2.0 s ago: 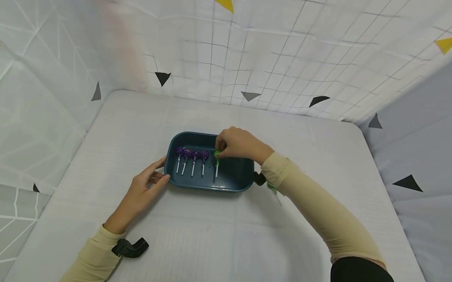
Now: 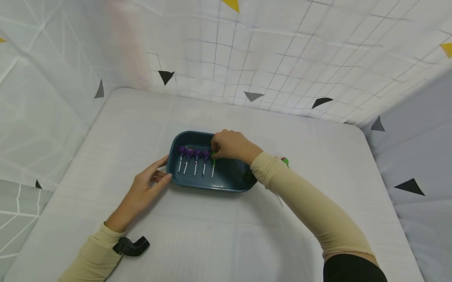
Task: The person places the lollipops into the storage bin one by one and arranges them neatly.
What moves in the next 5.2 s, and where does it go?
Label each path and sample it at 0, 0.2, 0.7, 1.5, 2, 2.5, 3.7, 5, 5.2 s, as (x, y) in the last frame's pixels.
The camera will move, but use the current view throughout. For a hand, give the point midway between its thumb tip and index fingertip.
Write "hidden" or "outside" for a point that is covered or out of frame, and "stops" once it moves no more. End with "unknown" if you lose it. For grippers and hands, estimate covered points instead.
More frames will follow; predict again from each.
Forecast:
right hand: (218, 156) (218, 156) (218, 157) (223, 155) (233, 157) (243, 159) (270, 163) (281, 186) (280, 187)

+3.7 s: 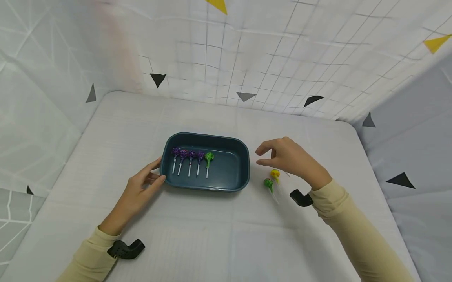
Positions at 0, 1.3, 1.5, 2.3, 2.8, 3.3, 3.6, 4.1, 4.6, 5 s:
green lollipop: (270, 186) (270, 186) (269, 186) (269, 186) (269, 186) (270, 184) (271, 179) (271, 172) (269, 166) (263, 162)
right hand: (262, 162) (274, 184) (273, 185) (272, 186) (272, 186) (274, 183) (276, 178) (276, 171) (273, 165) (267, 161)

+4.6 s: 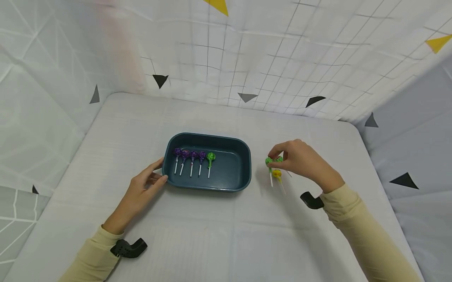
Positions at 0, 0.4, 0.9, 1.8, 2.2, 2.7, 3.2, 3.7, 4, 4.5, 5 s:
green lollipop: (270, 166) (264, 162) (254, 160) (238, 159) (233, 158) (226, 158) (223, 160) (219, 160) stops
right hand: (274, 165) (268, 162) (258, 159) (243, 157) (238, 156) (231, 156) (227, 157) (223, 156) stops

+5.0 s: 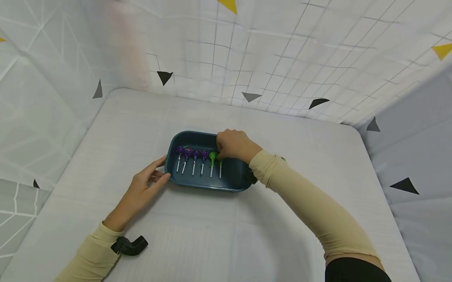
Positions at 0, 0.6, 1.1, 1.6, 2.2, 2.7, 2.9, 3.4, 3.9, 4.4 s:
right hand: (225, 157) (226, 156) (228, 156) (240, 152) (261, 150) (277, 154) (281, 157) (287, 161) stops

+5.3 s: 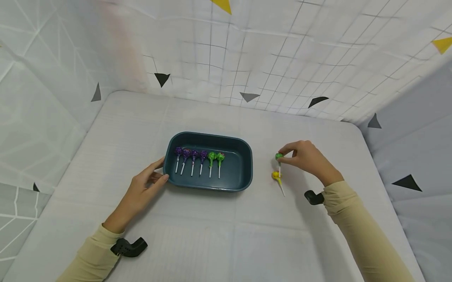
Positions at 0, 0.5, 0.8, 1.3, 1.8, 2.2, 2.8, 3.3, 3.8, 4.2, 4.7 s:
green lollipop with red mark: (279, 161) (273, 159) (268, 158) (262, 157) (254, 155) (250, 155) (244, 156) (239, 158) (235, 158) (231, 159) (229, 161)
right hand: (284, 159) (278, 157) (273, 157) (266, 154) (258, 153) (255, 153) (247, 154) (242, 155) (238, 157) (235, 156) (232, 157)

